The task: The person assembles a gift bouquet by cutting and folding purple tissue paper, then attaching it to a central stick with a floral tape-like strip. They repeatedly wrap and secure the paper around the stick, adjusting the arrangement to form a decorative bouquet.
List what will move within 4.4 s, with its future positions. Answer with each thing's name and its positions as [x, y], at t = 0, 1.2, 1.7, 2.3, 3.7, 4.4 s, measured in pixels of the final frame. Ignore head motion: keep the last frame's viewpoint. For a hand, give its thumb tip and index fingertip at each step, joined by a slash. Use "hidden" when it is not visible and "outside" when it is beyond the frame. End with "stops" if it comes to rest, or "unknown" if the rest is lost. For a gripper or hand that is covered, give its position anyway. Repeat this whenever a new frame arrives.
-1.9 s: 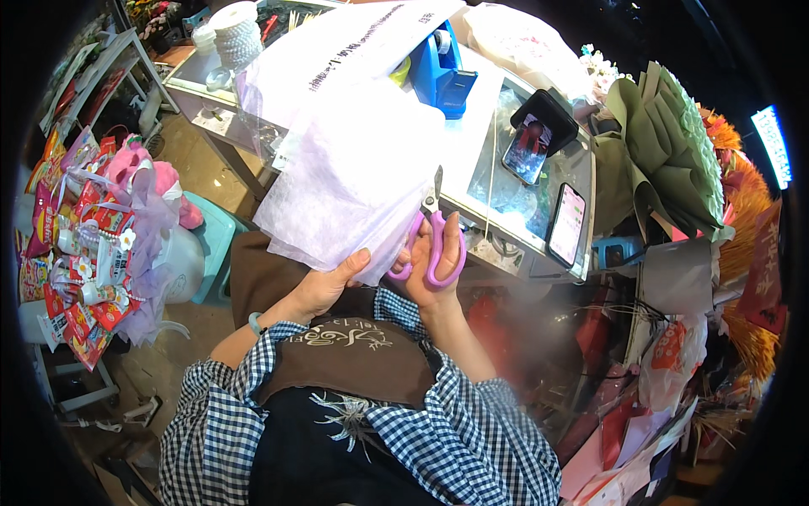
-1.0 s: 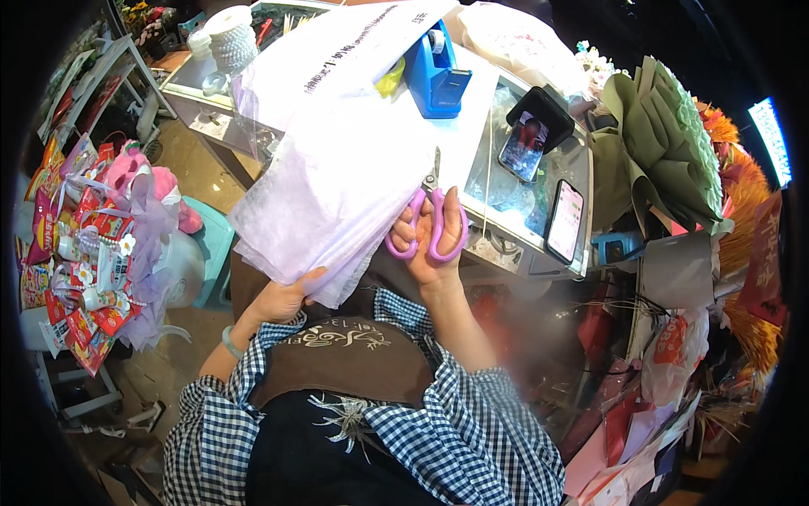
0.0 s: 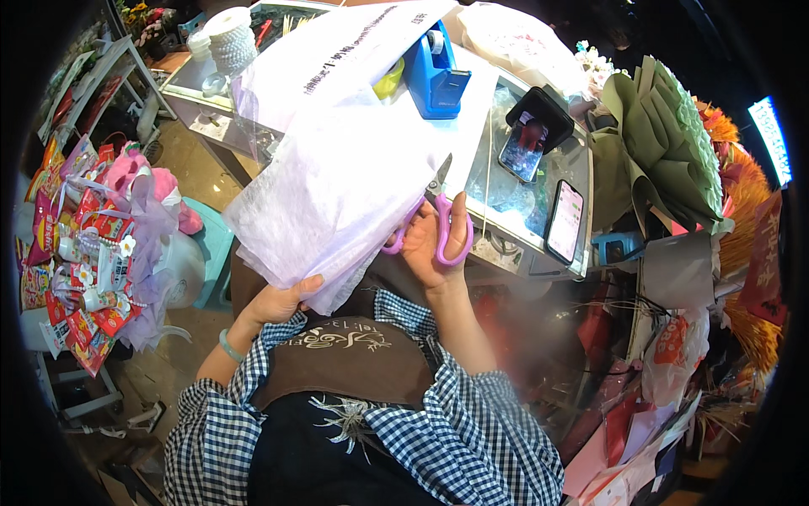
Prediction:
purple-handled scissors: [434, 215] [441, 133] stops
purple tissue paper: [331, 202] [280, 198] [297, 198] [322, 210] [327, 218] [422, 218]
left hand: [318, 277]/[323, 279] [264, 256]/[258, 219] [331, 281]/[318, 223] [327, 263]/[326, 234] [266, 246]/[268, 229] [324, 300]/[324, 272]
right hand: [466, 195]/[414, 185] [345, 237]/[338, 205] [336, 236]/[332, 216] [322, 247]/[320, 239] [395, 220]/[402, 210] [465, 199]/[466, 202]

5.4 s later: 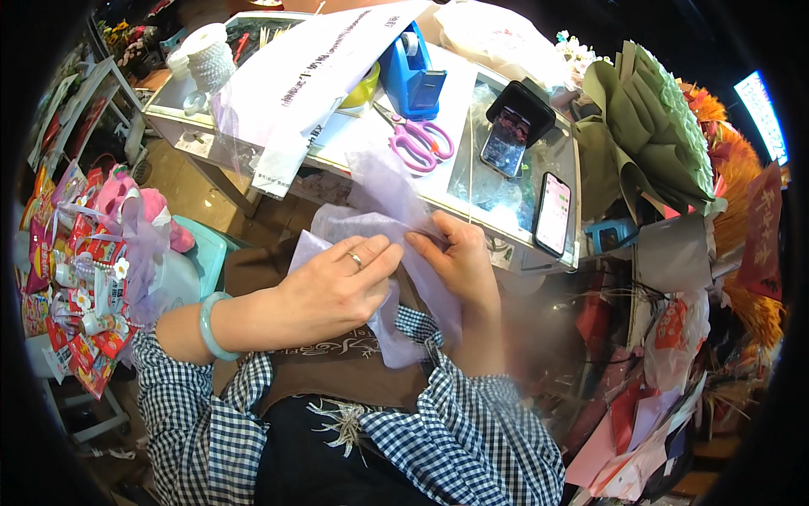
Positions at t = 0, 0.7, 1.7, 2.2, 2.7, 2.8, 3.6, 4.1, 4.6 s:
purple tissue paper: [386, 259] [391, 266] [367, 297] [350, 271] [336, 272] [334, 273] [294, 256] [200, 248] [171, 254]
left hand: [362, 296]/[372, 276] [350, 272]/[357, 260] [364, 273]/[367, 274] [341, 257]/[346, 256] [333, 260]/[333, 259] [332, 262]/[331, 259] [284, 241]/[284, 206] [192, 257]/[178, 217] [155, 268]/[132, 235]
right hand: [411, 237]/[429, 237] [417, 227]/[416, 240] [377, 252]/[387, 252] [412, 244]/[421, 226] [462, 224]/[472, 204] [463, 222]/[470, 204] [579, 295]/[560, 278] [430, 204]/[405, 203] [335, 189]/[313, 192]

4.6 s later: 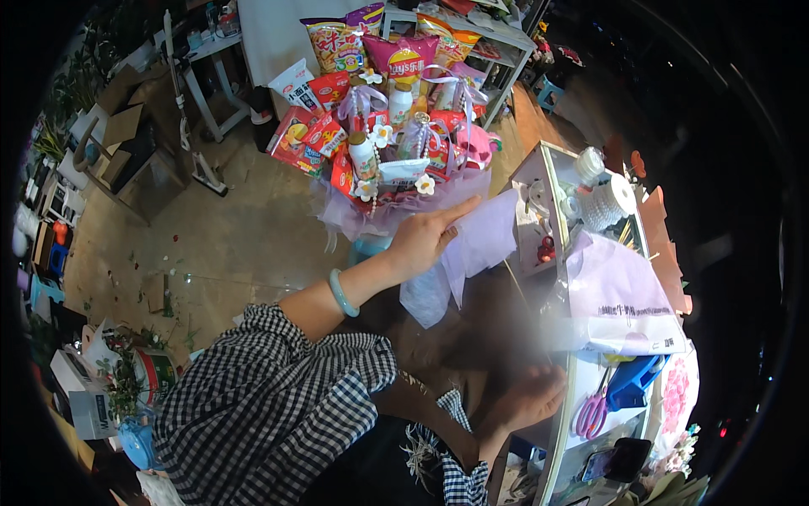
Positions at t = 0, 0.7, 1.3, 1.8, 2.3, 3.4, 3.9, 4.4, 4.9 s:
purple tissue paper: [468, 250] [477, 213] [471, 270] [465, 284] [464, 297] [458, 262] [369, 259] [397, 223] [431, 210]
purple tissue paper: hidden hidden hidden hidden hidden hidden [476, 169] [446, 79] [441, 75]
thin wooden stick: hidden hidden [524, 141] hidden hidden hidden hidden [516, 113] hidden
left hand: [446, 230]/[473, 201] [467, 196]/[454, 153] [478, 263]/[471, 207] [472, 285]/[475, 235] [470, 293]/[472, 246] [429, 260]/[440, 234] [400, 223]/[413, 196] [436, 190]/[423, 134] [414, 127]/[441, 146]
right hand: [563, 384]/[554, 367] [589, 309]/[578, 296] [582, 117]/[567, 127] [463, 85]/[455, 97] [469, 88]/[466, 102] [493, 265]/[497, 257] [530, 164]/[517, 165] [502, 48]/[494, 46] [513, 64]/[510, 67]

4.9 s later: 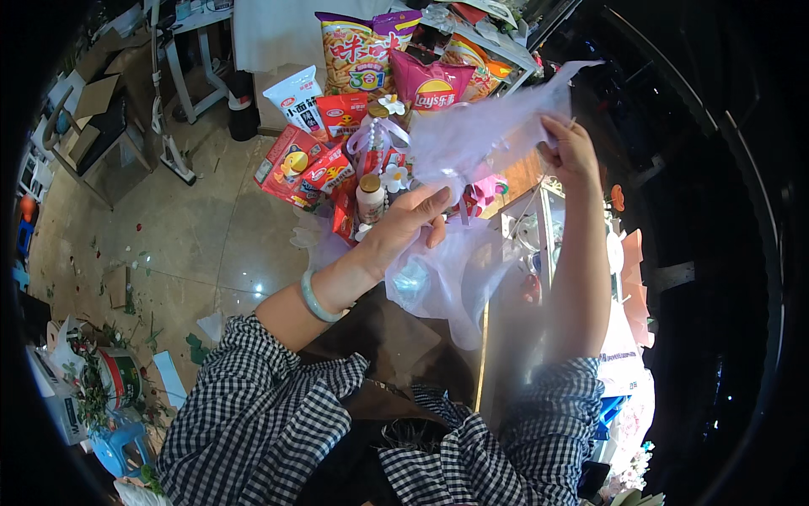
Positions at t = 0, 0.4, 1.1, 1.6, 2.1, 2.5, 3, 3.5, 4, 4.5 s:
purple tissue paper: [449, 278] [456, 266] [454, 282] [446, 307] [386, 301] [275, 45] [415, 78] [404, 85] [381, 86] [389, 73]
purple tissue paper: [487, 133] [469, 140] [449, 135] [465, 127] [465, 127] [465, 127] hidden hidden hidden hidden
thin wooden stick: hidden hidden [528, 131] [558, 129] [595, 127] [682, 74] [606, 143] [456, 62] [427, 21] [436, 24]
left hand: [448, 190]/[461, 201] [438, 177]/[455, 184] [444, 208]/[461, 199] [445, 257]/[464, 242] [354, 313]/[408, 252] outside [364, 60]/[351, 42] [359, 52]/[346, 49] [334, 88]/[348, 80] [413, 140]/[415, 112]
right hand: [543, 115]/[540, 116] [549, 101]/[552, 101] [616, 86]/[579, 78] [490, 94]/[485, 126] [670, 97]/[630, 125] [768, 255]/[763, 219] [683, 143]/[606, 126] outside/[511, 40] outside outside

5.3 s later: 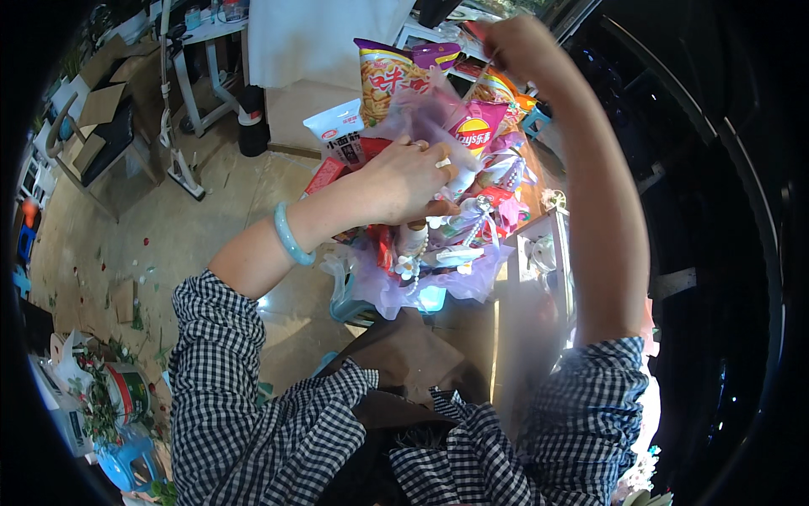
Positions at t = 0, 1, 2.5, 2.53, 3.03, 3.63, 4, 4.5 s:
thin wooden stick: [475, 83] [672, 308] outside outside outside outside outside outside
left hand: [448, 207]/[448, 172] [460, 137]/[418, 153] [421, 101]/[412, 106] [427, 95]/[417, 102] [452, 120]/[436, 117] [458, 120]/[441, 107] [445, 107]/[427, 94] [456, 119]/[440, 103]
right hand: [482, 31]/[482, 53] [738, 315]/[710, 328] unknown

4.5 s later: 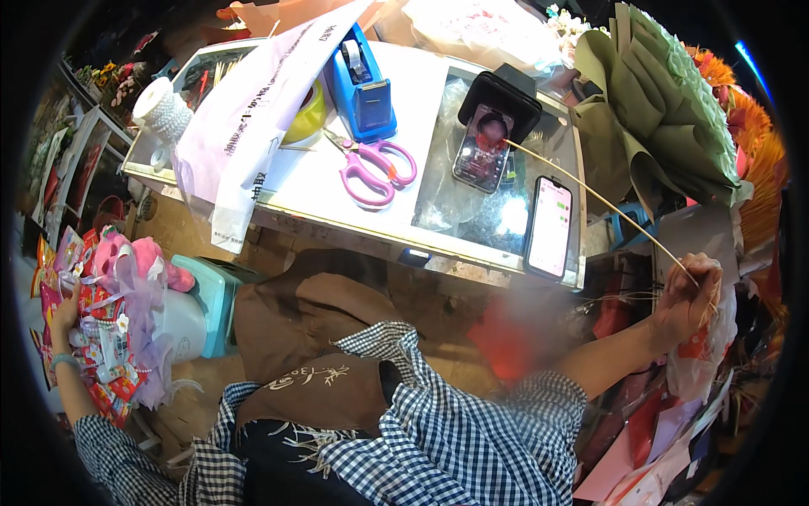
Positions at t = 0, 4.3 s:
thin wooden stick: [613, 207] [596, 210]
left hand: [74, 279]/[70, 289] [59, 251]/[59, 250]
right hand: [719, 275]/[695, 269] [699, 276]/[693, 259]

